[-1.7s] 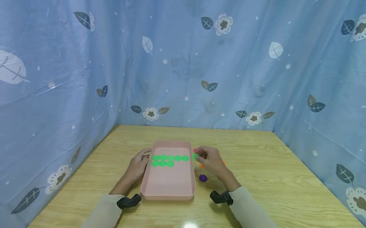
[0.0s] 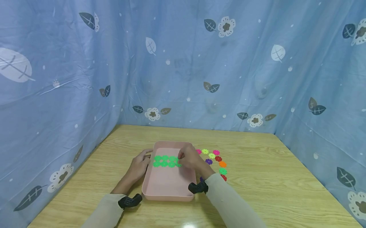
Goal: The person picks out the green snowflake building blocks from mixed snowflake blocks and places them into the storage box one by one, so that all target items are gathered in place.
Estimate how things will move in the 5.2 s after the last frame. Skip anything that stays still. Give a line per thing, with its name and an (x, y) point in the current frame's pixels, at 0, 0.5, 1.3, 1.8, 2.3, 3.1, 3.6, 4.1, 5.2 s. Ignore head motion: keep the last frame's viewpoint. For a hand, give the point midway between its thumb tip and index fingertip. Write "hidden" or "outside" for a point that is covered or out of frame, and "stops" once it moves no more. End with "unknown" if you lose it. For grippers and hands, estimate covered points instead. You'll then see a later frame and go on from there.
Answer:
green snowflake block: (223, 171) (223, 171) (223, 171) (223, 171) (223, 171) (223, 171) (223, 171) (221, 170) (214, 158)
right hand: (179, 163) (180, 165) (178, 164) (182, 152) (193, 153) (203, 160) (218, 161) (222, 169) (216, 157)

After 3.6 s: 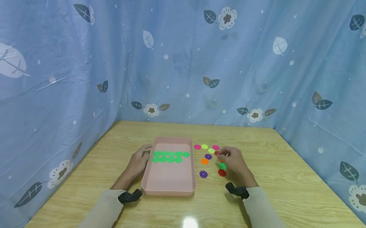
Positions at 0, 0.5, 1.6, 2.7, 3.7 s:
green snowflake block: (222, 166) (222, 166) (215, 155) (195, 149) (186, 160)
right hand: (219, 157) (222, 165) (217, 154) (197, 148) (186, 158)

